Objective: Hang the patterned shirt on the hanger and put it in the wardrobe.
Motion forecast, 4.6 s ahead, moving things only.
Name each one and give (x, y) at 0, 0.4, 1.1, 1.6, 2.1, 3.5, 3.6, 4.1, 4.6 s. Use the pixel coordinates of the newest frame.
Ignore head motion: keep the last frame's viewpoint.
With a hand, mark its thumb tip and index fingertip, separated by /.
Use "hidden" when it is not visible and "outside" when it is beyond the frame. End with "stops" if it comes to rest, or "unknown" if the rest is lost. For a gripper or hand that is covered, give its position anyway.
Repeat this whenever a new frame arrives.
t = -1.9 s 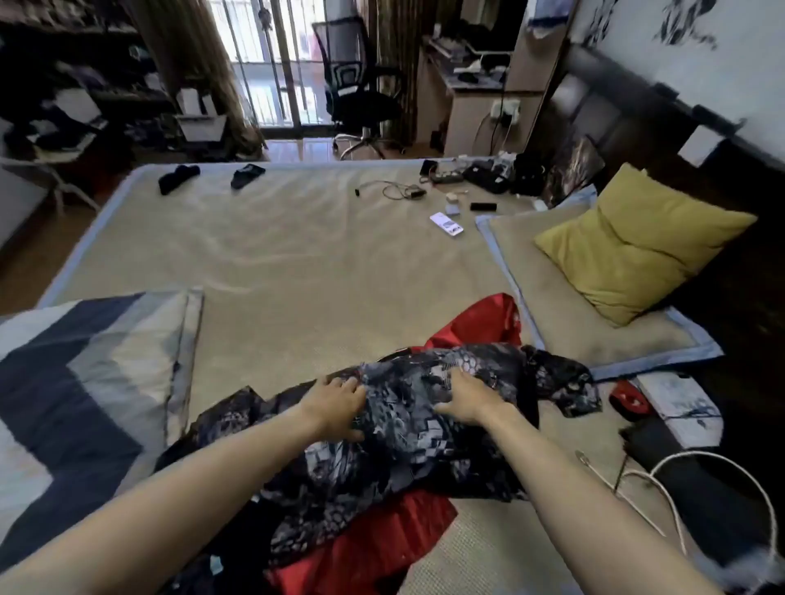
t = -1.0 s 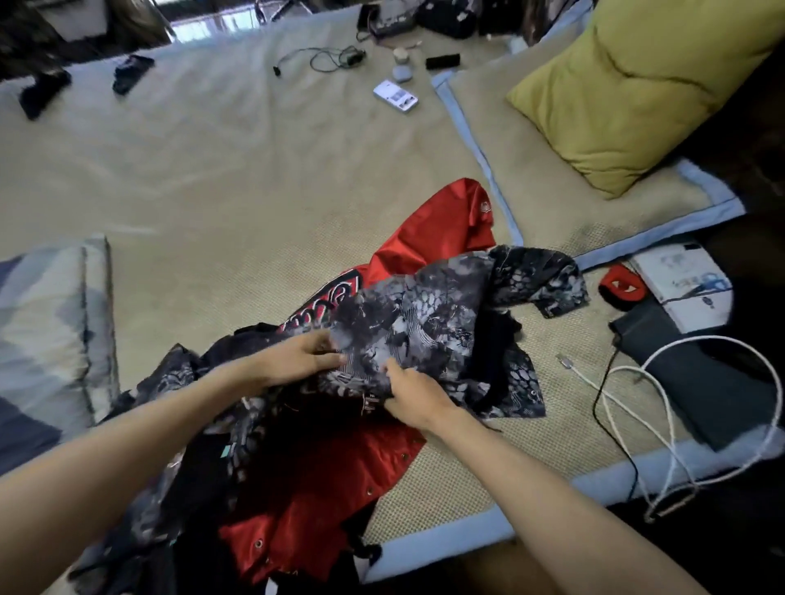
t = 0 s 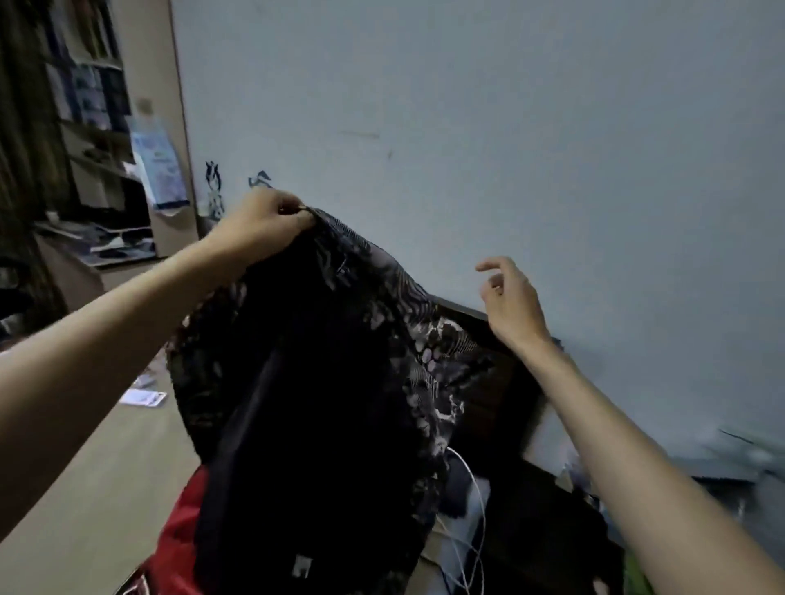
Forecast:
black and grey patterned shirt: (319, 405) (481, 370) outside outside outside outside outside outside outside
left hand: (311, 217)/(306, 233) (593, 188)/(561, 195) outside outside outside unknown
right hand: (486, 285)/(477, 273) (547, 331)/(578, 310) outside outside unknown

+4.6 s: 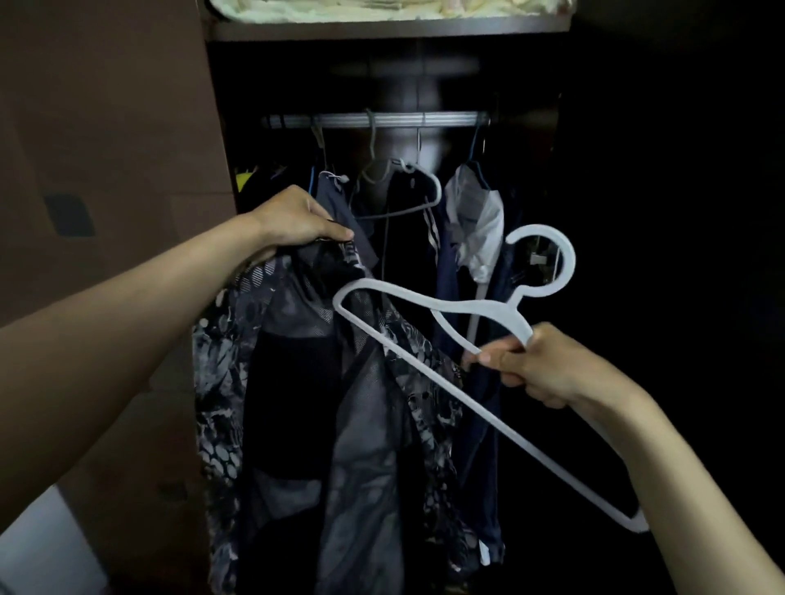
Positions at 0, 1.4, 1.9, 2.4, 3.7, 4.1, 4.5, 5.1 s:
black and grey patterned shirt: (325, 423) (238, 415) (184, 393) (261, 397) (305, 414) (308, 412) (309, 417) (320, 421)
white plastic hanger: (491, 362) (359, 279) (312, 274) (269, 270) (310, 258) (313, 249) (321, 251) (330, 255)
left hand: (357, 236)/(342, 242) (283, 236)/(220, 252) unknown
right hand: (478, 351)/(469, 362) (339, 471)/(372, 429) (328, 415)/(333, 419) (395, 271)/(392, 283) (335, 368)/(331, 273) (341, 330)/(339, 316) (335, 332)/(342, 308) (359, 316)/(362, 305)

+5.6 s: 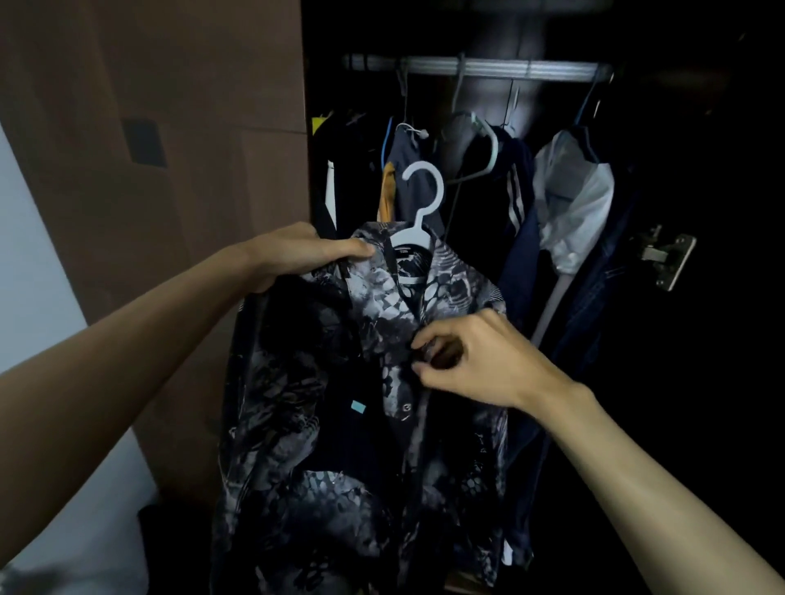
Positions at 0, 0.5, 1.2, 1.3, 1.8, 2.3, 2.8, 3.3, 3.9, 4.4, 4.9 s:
black and grey patterned shirt: (362, 417) (362, 424) (347, 417) (344, 420) (339, 422) (351, 418) (398, 468) (433, 466) (433, 463) (421, 467) (414, 473)
white plastic hanger: (413, 239) (420, 248) (399, 240) (395, 239) (392, 238) (416, 273) (399, 343) (446, 316) (451, 307) (436, 299) (439, 303)
left hand: (377, 246)/(350, 273) (385, 250)/(361, 279) (360, 244)/(340, 280) (357, 244)/(337, 281) (349, 245)/(332, 282) (332, 245)/(332, 279) (375, 334)/(365, 333) (413, 307)/(397, 319) (394, 311)/(385, 300) (428, 364)/(419, 364) (407, 415)/(411, 413)
right hand: (416, 366)/(412, 342) (418, 369)/(426, 363) (405, 353)/(407, 347) (405, 355)/(406, 347) (402, 356)/(408, 349) (449, 208)/(439, 234) (415, 273)/(414, 300) (467, 230)/(452, 262) (463, 217)/(450, 250) (444, 207)/(431, 241) (450, 216)/(436, 248)

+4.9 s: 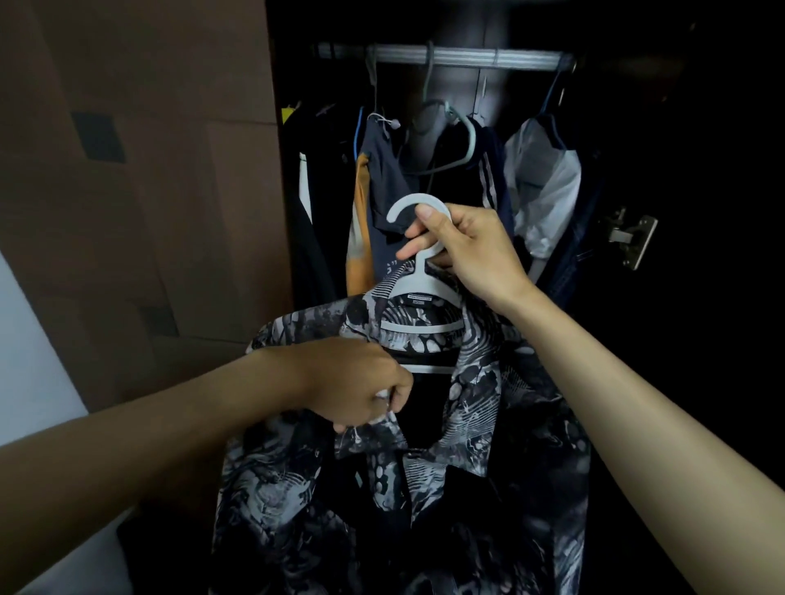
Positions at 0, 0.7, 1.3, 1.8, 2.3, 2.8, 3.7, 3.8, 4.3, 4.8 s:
black and grey patterned shirt: (405, 460) (421, 473) (437, 465) (432, 436) (424, 405) (506, 381) (474, 257) (461, 253) (437, 215) (445, 253)
white plastic hanger: (420, 292) (429, 292) (450, 295) (445, 266) (460, 273) (562, 261) (534, 102) (498, 97) (463, 71) (450, 74)
pale green hanger: (449, 137) (449, 137) (449, 137) (449, 137) (449, 137) (449, 137) (397, 109) (396, 110) (398, 110) (392, 118)
left hand: (394, 404)/(398, 402) (478, 386)/(453, 391) (394, 296)/(371, 277) (367, 283)/(343, 299) (381, 264)/(375, 279) (471, 144)/(449, 175) (385, 126)/(390, 152) (387, 128)/(392, 153) (387, 138)/(392, 163) (385, 145)/(385, 153)
right hand: (426, 205)/(414, 238) (433, 205)/(420, 239) (459, 201)/(443, 235) (452, 181)/(438, 209) (491, 337)/(485, 340) (600, 329)/(585, 355) (516, 161)/(522, 182) (484, 150)/(488, 162) (451, 136)/(452, 138) (434, 175)/(467, 134)

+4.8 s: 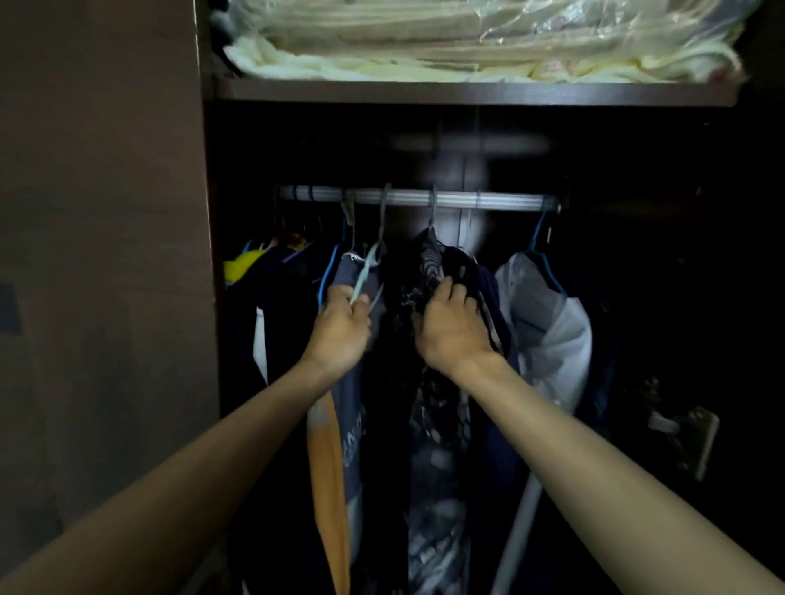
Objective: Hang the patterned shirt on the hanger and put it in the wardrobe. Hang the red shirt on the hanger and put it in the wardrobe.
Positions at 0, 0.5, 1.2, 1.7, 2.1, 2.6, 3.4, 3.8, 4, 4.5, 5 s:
pale green hanger: (365, 272) (396, 289) stops
left hand: (361, 293)/(362, 300) (178, 512)/(183, 458) unknown
right hand: (419, 322)/(455, 277) (175, 590)/(190, 509) unknown

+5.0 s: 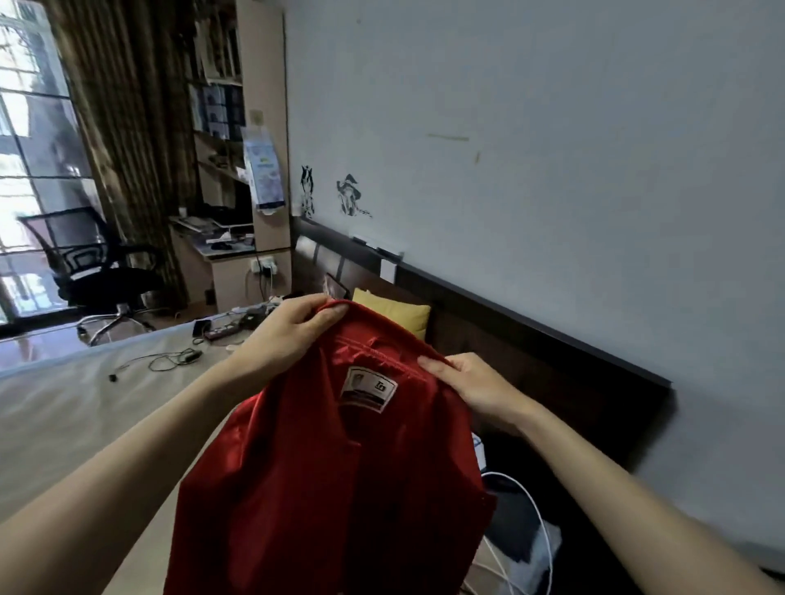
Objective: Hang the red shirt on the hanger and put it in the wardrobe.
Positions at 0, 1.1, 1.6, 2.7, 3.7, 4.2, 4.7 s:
red satin shirt: (331, 466) outside hidden hidden hidden outside outside
left hand: (345, 306)/(339, 329) outside unknown

